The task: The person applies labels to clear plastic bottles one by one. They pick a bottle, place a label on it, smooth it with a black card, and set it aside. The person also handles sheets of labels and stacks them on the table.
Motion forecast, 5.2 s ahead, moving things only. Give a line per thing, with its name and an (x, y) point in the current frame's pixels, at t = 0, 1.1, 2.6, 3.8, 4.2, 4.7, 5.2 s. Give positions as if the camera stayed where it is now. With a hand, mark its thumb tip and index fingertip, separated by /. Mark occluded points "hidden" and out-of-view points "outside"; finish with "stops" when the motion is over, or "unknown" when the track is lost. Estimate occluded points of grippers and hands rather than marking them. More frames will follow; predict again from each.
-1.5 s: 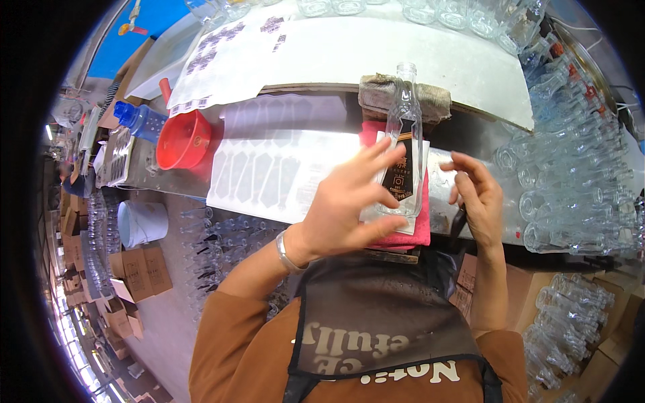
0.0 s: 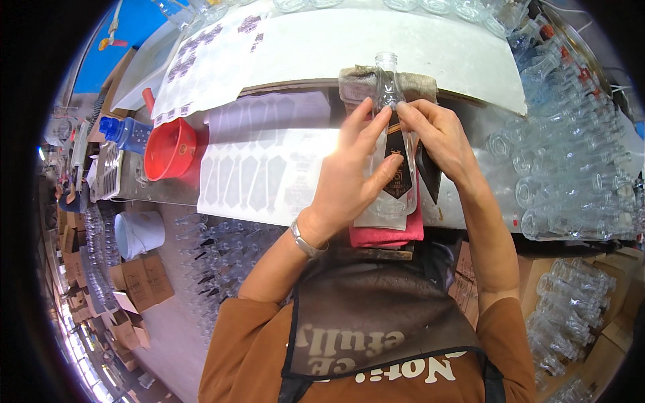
black smoothing card: (429, 176) (421, 225) (450, 168) (413, 87) (425, 103) (439, 112) (438, 122)
left hand: (397, 161)/(387, 111) (384, 174)/(370, 130) (391, 146)/(388, 101) (387, 149)/(363, 87) (378, 145)/(343, 91) (400, 95)/(379, 122) (388, 93)/(388, 119)
right hand: (401, 106)/(399, 120) (403, 174)/(406, 158) (466, 151)/(455, 142) (422, 78)/(413, 57) (415, 115)/(402, 99) (455, 104)/(452, 85) (451, 114)/(450, 98)

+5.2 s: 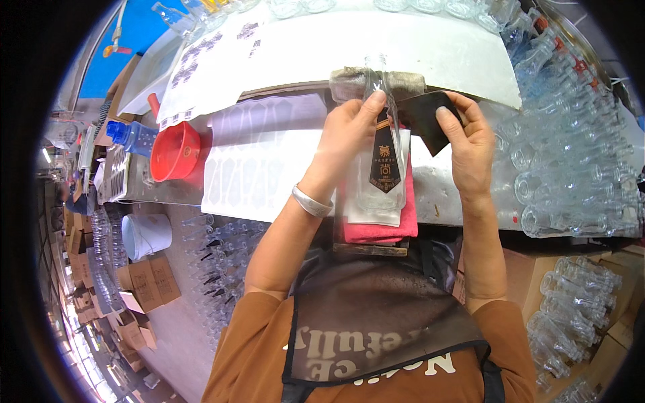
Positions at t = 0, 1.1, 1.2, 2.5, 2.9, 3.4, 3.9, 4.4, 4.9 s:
black smoothing card: (427, 119) (395, 93) (416, 91) (390, 92) (429, 144) (423, 166) (430, 159) (392, 83) (401, 217)
left hand: (377, 92)/(380, 119) (378, 214)/(344, 140) (379, 213)/(344, 140) (381, 214)/(352, 144) (370, 106)/(366, 111) (368, 95)/(371, 111) (378, 88)/(372, 113) (348, 122)/(344, 110) (390, 203)/(350, 138)
right hand: (440, 111)/(439, 95) (402, 153)/(385, 139) (402, 153)/(385, 139) (402, 82)/(397, 58) (425, 90)/(409, 105) (388, 98)/(390, 125) (417, 94)/(402, 123) (396, 101)/(384, 83) (413, 193)/(400, 183)

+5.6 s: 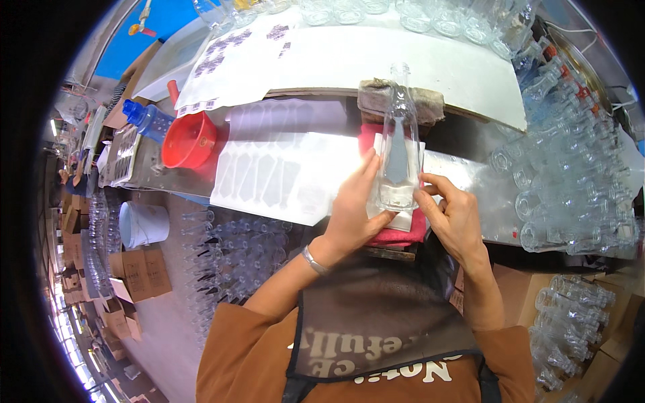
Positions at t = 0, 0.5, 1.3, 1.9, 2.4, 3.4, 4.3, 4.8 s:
black smoothing card: (449, 223) (465, 224) (462, 232) (470, 231) (462, 225) hidden hidden (431, 223)
clear barcode label: hidden hidden (229, 70) (229, 70) (232, 69) (243, 119) (400, 159) (399, 159)
left hand: (391, 214)/(377, 155) (245, 63)/(218, 58) (254, 85)/(238, 81) (190, 122)/(188, 128) (245, 83)/(230, 70) (233, 118)/(240, 115) (392, 174)/(401, 140) (392, 166)/(400, 132)
right hand: (421, 192)/(425, 176) (462, 180)/(462, 171) (459, 187)/(461, 176) (469, 188)/(468, 179) (460, 181)/(461, 171) (412, 219)/(425, 172) (400, 213)/(417, 171) (413, 172)/(410, 158)

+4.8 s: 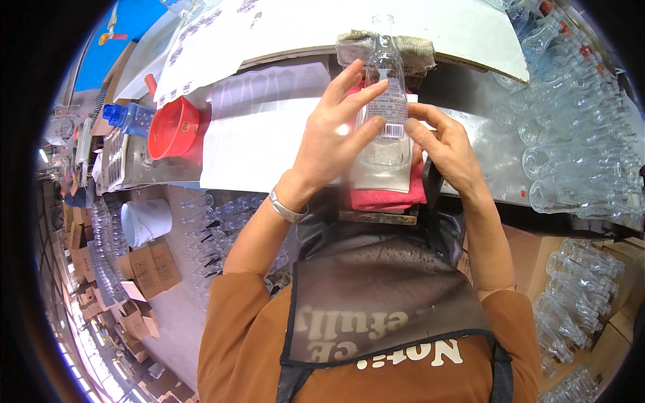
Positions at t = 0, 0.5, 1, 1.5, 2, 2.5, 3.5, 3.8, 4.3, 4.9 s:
clear bottle: (384, 99) (384, 99) (385, 99) (383, 99) (382, 96) (381, 98) (393, 102) (393, 99) (181, 257) (283, 227)
black smoothing card: (431, 181) (430, 180) (422, 113) (413, 75) (357, 159) (368, 171) (392, 135) (400, 125) (439, 143) (428, 97)
left hand: (381, 121)/(387, 83) (382, 125)/(384, 85) (384, 127)/(384, 86) (386, 130)/(376, 80) (399, 171)/(334, 97) (383, 174)/(336, 102) (333, 111)/(301, 62) (397, 23)/(377, 14) (163, 231)/(150, 202) (282, 227)/(273, 221)
right hand: (406, 127)/(403, 112) (409, 120)/(406, 110) (431, 107)/(429, 88) (422, 73)/(417, 49) (380, 142)/(366, 138) (389, 134)/(380, 123) (397, 81)/(394, 71) (414, 121)/(410, 110) (455, 147)/(443, 122) (442, 93)/(431, 73)

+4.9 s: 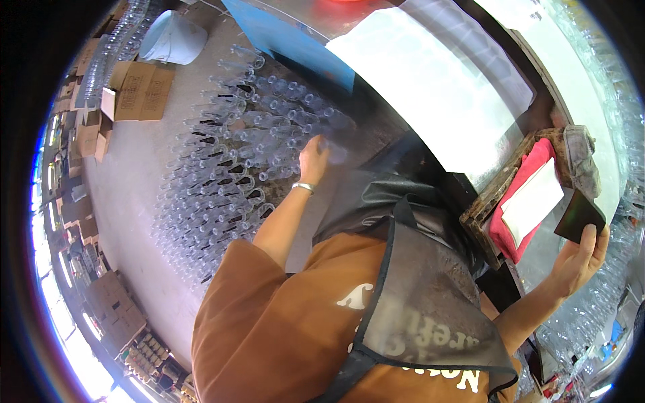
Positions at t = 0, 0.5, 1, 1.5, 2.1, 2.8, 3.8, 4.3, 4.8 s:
clear bottle: hidden hidden hidden (592, 281) (560, 191) (560, 194) stops
black smoothing card: (579, 219) (564, 230) (573, 257) (578, 301) (539, 260) hidden (521, 273) (517, 277) (518, 280)
left hand: (327, 148)/(322, 136) (320, 155)/(317, 143) (313, 151)/(307, 137) (353, 82)/(354, 65) (558, 190)/(550, 161) (545, 199)/(550, 165) (429, 167)/(450, 147) (435, 136)/(434, 131) (426, 151)/(436, 144)
right hand: (588, 229)/(593, 213) (570, 235)/(577, 220) (588, 260)/(587, 245) (606, 279)/(611, 276) (566, 223)/(582, 209) (532, 223)/(557, 204) (547, 243)/(552, 229) (544, 246)/(549, 232) (540, 245)/(544, 232)

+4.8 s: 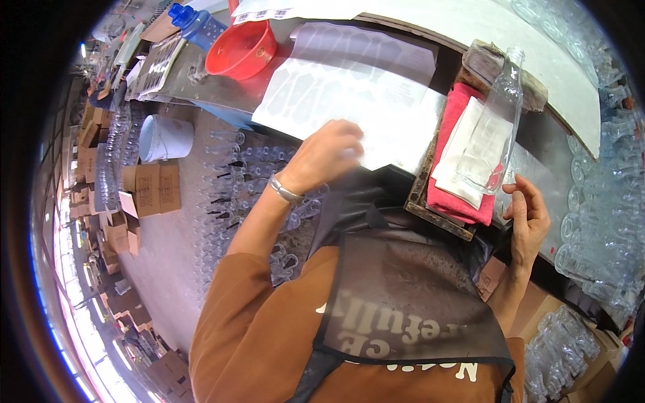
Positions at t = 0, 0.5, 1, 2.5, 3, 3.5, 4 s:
black smoothing card: (507, 240) (509, 243) (512, 246) (638, 226) (587, 234) (553, 227) (536, 216)
translucent white cover sheet: (351, 94) (351, 93) (374, 23) hidden hidden hidden hidden
black tie-shaped label: hidden hidden (336, 115) (336, 115) (338, 110) (324, 124) (509, 123)
left hand: (354, 161)/(357, 150) (355, 141)/(354, 136) outside (298, 14)/(299, 38) (342, 135)/(338, 115) (316, 119)/(321, 119) (496, 156)/(498, 152)
right hand: (516, 192)/(516, 175) (515, 192)/(515, 177) (528, 198)/(530, 180) unknown

